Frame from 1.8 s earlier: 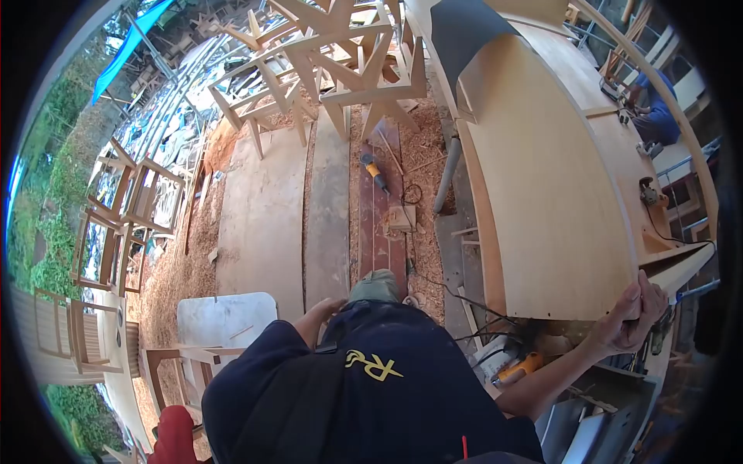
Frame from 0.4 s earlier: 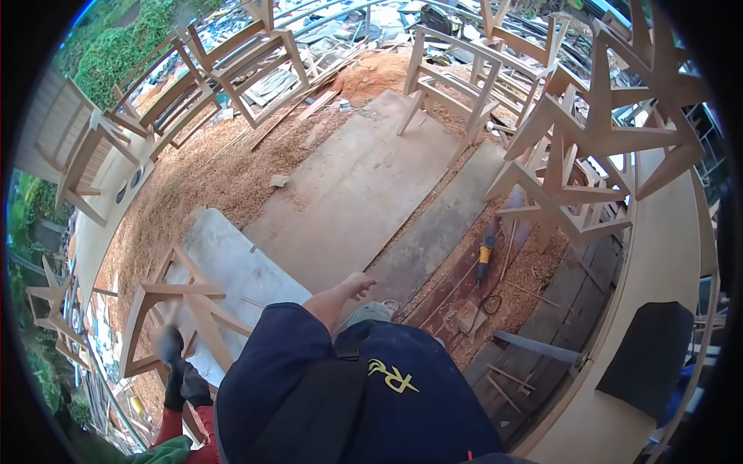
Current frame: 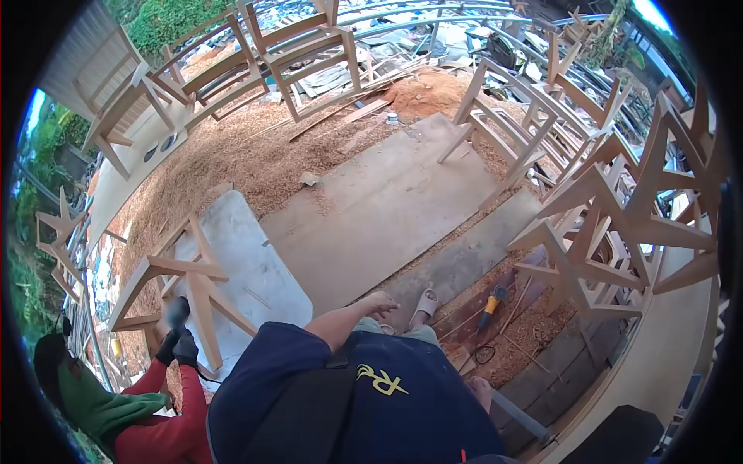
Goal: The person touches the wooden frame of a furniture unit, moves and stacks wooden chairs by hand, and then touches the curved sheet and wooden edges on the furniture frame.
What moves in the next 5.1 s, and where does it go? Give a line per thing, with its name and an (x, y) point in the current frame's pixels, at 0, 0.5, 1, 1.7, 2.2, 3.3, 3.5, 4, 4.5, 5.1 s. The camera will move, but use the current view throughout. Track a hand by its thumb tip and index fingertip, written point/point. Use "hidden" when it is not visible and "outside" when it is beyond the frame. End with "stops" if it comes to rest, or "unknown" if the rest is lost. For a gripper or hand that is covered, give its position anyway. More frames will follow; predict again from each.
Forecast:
wooden chair frame with thin strips across its legs: (302, 49) (302, 49) (302, 49) (302, 49) (302, 49) (305, 44) (315, 45) (323, 48) (340, 56) (348, 108)
left hand: (399, 306)/(395, 308) (374, 265)/(374, 272) (346, 227)/(349, 238) (348, 159)/(343, 169) (304, 70)/(287, 80) (268, 18)/(260, 19) (276, 17)/(267, 14) (287, 15)/(278, 12) (288, 28)/(282, 28) (328, 81)/(321, 84)
right hand: (475, 380)/(471, 379) (509, 314)/(506, 315) (472, 193)/(471, 196) (466, 135)/(466, 143) (366, 21)/(369, 17) outside outside outside outside (353, 5)/(346, 3)

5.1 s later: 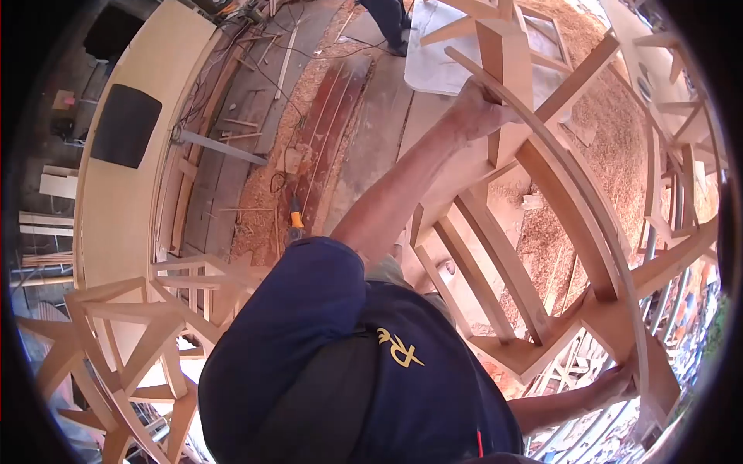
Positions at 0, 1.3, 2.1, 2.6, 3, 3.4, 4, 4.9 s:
wooden chair frame with thin strips across its legs: (534, 232) (325, 189) (357, 235) (357, 225) stops
left hand: (527, 113)/(526, 100) (226, 188)/(221, 188) (298, 281)/(292, 286) (297, 262)/(293, 267) (342, 277)/(329, 292) (406, 298)/(405, 303) (404, 322)/(411, 309) (446, 312)/(441, 295)
right hand: (645, 347)/(655, 342) (358, 83)/(353, 72) (331, 173)/(329, 163) (335, 167)/(332, 157) (326, 168)/(324, 159) (342, 178)/(340, 170) (452, 219)/(454, 218) (456, 242)/(455, 232)

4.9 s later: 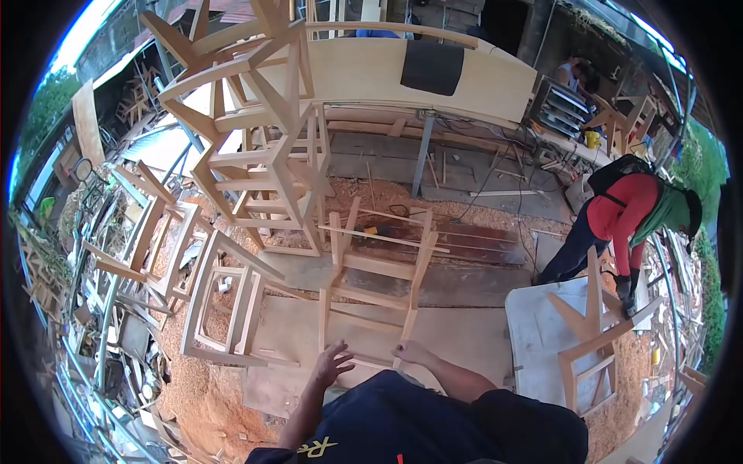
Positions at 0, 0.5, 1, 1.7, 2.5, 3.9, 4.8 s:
left hand: (336, 344)/(345, 343) (318, 405)/(315, 406) (328, 362)/(328, 364) (348, 338)/(347, 341) (404, 318)/(398, 327) (459, 202)/(462, 210) (452, 145)/(461, 145)
right hand: (390, 351)/(397, 352) (439, 388)/(441, 390) (440, 384)/(440, 387) (477, 365)/(466, 378) (499, 306)/(500, 313) (505, 189)/(506, 193) (464, 127)/(459, 125)

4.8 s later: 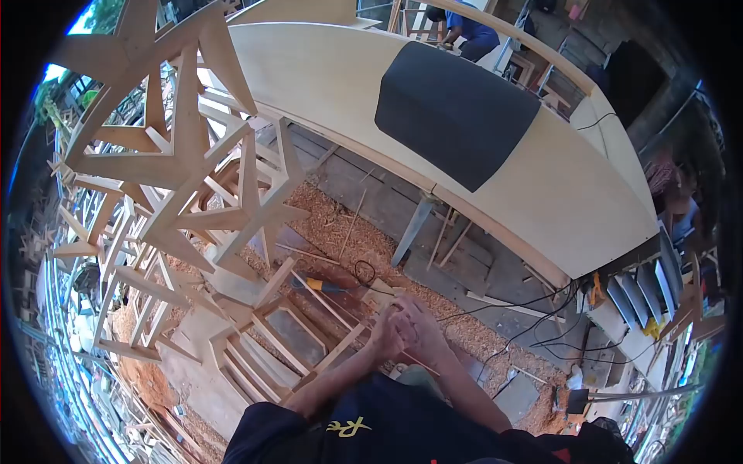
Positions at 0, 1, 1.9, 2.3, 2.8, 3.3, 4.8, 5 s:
left hand: (388, 307)/(410, 311) (412, 17)/(397, 11) (392, 55)/(388, 44) (392, 55)/(390, 45) (408, 53)/(399, 44) stops
right hand: (398, 317)/(400, 301) (645, 163)/(647, 168) (626, 169)/(630, 174) (627, 170)/(630, 172) stops

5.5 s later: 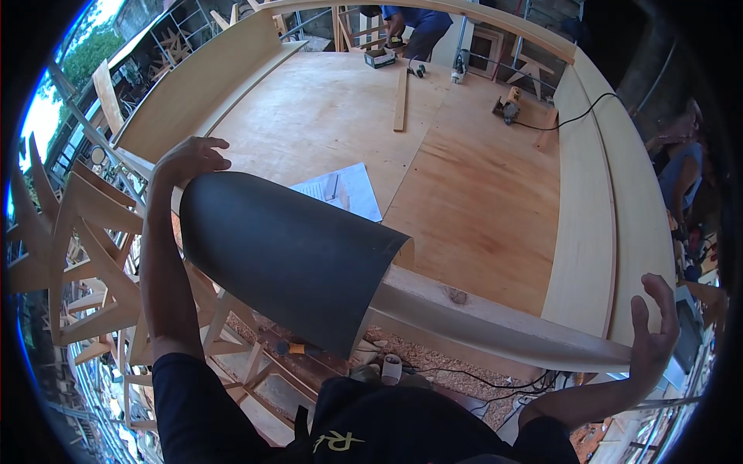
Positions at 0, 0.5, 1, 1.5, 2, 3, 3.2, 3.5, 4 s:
left hand: (227, 165)/(226, 147) (225, 167)/(228, 147) (226, 168)/(227, 147) (227, 168)/(227, 148) (226, 168)/(226, 148) (220, 167)/(228, 149) (217, 172)/(221, 165) (223, 163)/(223, 154) (231, 160)/(227, 153)
right hand: (638, 299)/(651, 279) (637, 298)/(648, 286) (642, 301)/(649, 305) (638, 299)/(651, 278) (640, 300)/(653, 278) (634, 301)/(646, 292) (633, 308)/(649, 291) (628, 307)/(648, 300) (628, 308)/(647, 288)

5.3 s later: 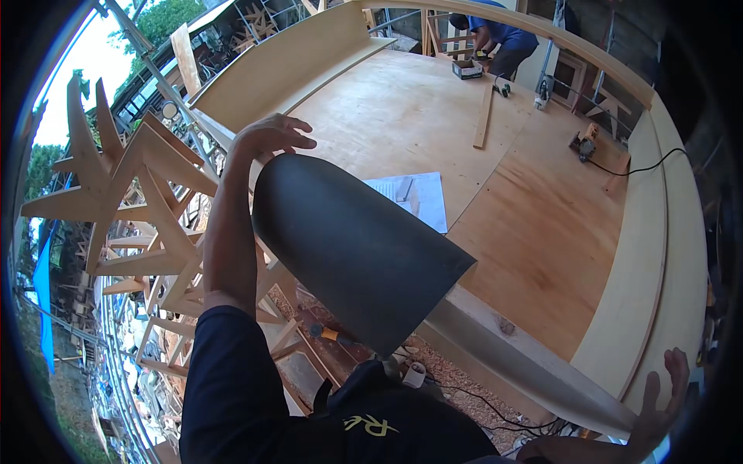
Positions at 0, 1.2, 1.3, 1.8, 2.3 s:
left hand: (313, 145)/(308, 131) (309, 142)/(306, 130) (307, 140)/(306, 129) (310, 137)/(310, 124) (314, 122)/(317, 119)
right hand: (660, 374)/(679, 349) (651, 370)/(674, 353) (651, 368)/(673, 354) (651, 364)/(659, 360) (643, 369)/(642, 371)

